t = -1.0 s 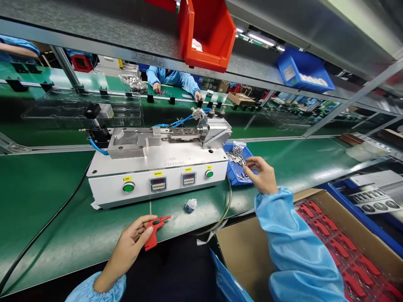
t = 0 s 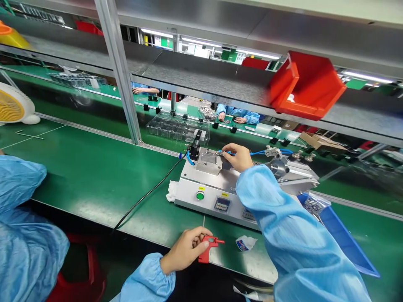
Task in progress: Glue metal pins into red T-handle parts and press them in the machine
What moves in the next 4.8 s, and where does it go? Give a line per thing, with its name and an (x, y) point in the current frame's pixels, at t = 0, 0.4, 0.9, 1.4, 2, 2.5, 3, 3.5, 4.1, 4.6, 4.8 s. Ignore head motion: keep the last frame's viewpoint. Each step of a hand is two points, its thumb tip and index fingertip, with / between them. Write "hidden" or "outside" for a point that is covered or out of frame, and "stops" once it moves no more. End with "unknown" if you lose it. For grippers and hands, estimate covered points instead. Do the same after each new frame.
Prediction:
red plastic handle part: (207, 246) (207, 246) (205, 241) (211, 155) (214, 157) (212, 159) stops
small metal pin: (220, 152) (219, 154) hidden hidden hidden hidden (225, 160) stops
left hand: (210, 241)/(212, 238) (209, 242)/(213, 240) (207, 236)/(210, 233) (210, 148)/(214, 148) (211, 158)/(209, 159) (209, 165)/(208, 164) (201, 193)/(199, 193) (197, 196)/(198, 195) stops
right hand: (223, 152)/(220, 152) (224, 156)/(220, 157) (254, 174)/(249, 174) (271, 212)/(264, 199) (270, 213)/(264, 199) (270, 216)/(264, 200) (272, 217)/(267, 201) (273, 219)/(267, 199) stops

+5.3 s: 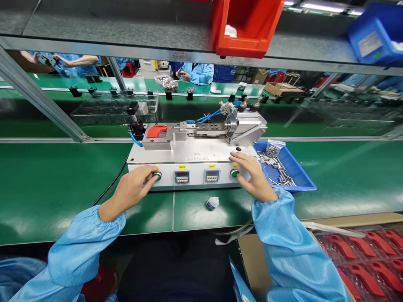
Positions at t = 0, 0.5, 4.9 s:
left hand: (155, 175)/(157, 174) (154, 175)/(158, 173) (186, 221)/(190, 205)
right hand: (238, 173)/(227, 157) (237, 172)/(227, 156) (248, 230)/(238, 228)

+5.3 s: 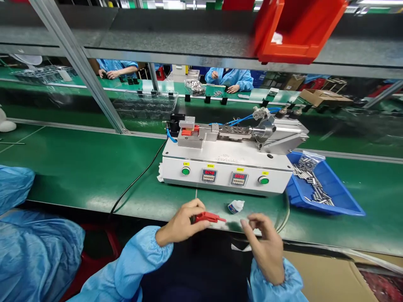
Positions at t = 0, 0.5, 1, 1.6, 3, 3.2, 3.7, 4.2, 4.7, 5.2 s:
red plastic handle part: (206, 218) (199, 209) stops
left hand: (210, 220)/(209, 222) (205, 210)/(202, 209) (203, 209)/(202, 208) (204, 211)/(205, 203) stops
right hand: (240, 218)/(243, 216) (230, 204)/(229, 199) (235, 202)/(235, 201) (236, 197)/(234, 199) (229, 195)/(229, 202) (229, 195)/(229, 202) (228, 196)/(228, 202) (230, 195)/(229, 202) stops

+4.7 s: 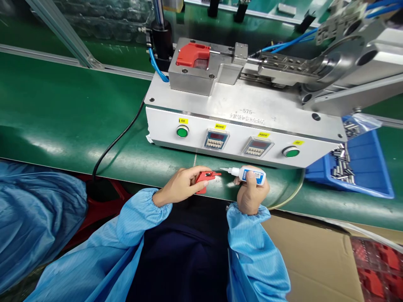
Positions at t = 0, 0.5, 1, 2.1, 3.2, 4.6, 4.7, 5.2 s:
right hand: (248, 167)/(243, 171) (248, 168)/(242, 171) (246, 171)/(242, 170) (239, 172)/(244, 166) (239, 172)/(243, 166) (240, 174)/(249, 169) (240, 177)/(247, 169) (354, 163)/(353, 161)

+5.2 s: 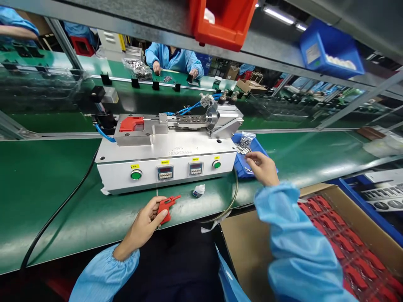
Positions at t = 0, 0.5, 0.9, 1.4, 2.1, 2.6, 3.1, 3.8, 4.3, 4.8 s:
red plastic handle part: (131, 123) (131, 123) (131, 123) (131, 123) (131, 123) (133, 116) (145, 105) (183, 143) stops
red plastic handle part: (166, 208) (166, 209) (168, 209) (167, 204) (166, 202) (165, 202) (162, 201) (136, 108) (136, 115) (127, 119)
small metal pin: (148, 120) (148, 120) (148, 120) hidden hidden hidden hidden (193, 140) (192, 141) (197, 142)
small metal pin: hidden (241, 152) (254, 144) (150, 109) (148, 106) hidden hidden hidden hidden (156, 114)
left hand: (167, 208)/(167, 201) (168, 208)/(169, 201) (170, 209)/(171, 202) (170, 205)/(172, 198) (169, 206)/(172, 197) (173, 210)/(171, 195) (166, 204)/(171, 192) (132, 112)/(133, 110) (133, 115)/(134, 117) (134, 173)/(140, 168)
right hand: (243, 158)/(243, 157) (238, 152)/(239, 154) (248, 144)/(253, 140) (157, 113)/(150, 108) (158, 111)/(147, 105) (142, 113)/(138, 115) (154, 104)/(151, 107) (189, 140)/(188, 141) (188, 141)/(186, 140) (210, 164)/(208, 165)

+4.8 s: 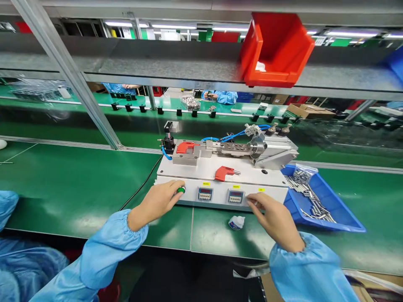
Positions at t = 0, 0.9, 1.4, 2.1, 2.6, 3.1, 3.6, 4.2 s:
red plastic handle part: (224, 173) (224, 173) (229, 173) (195, 211) (166, 203) (93, 193) (91, 189) (91, 189)
small metal pin: (237, 173) (237, 173) (237, 174) (190, 195) (162, 190) (105, 187) (104, 185) (102, 182)
left hand: (177, 192)/(182, 188) (179, 189)/(180, 190) (228, 176)/(228, 172) (195, 207)/(198, 195) (164, 197)/(167, 187) (97, 191)/(98, 188) (114, 186)/(114, 182) (182, 226)/(183, 229)
right hand: (251, 199)/(248, 200) (254, 199)/(257, 192) (256, 203)/(257, 190) (251, 199)/(256, 188) (252, 201)/(258, 189) stops

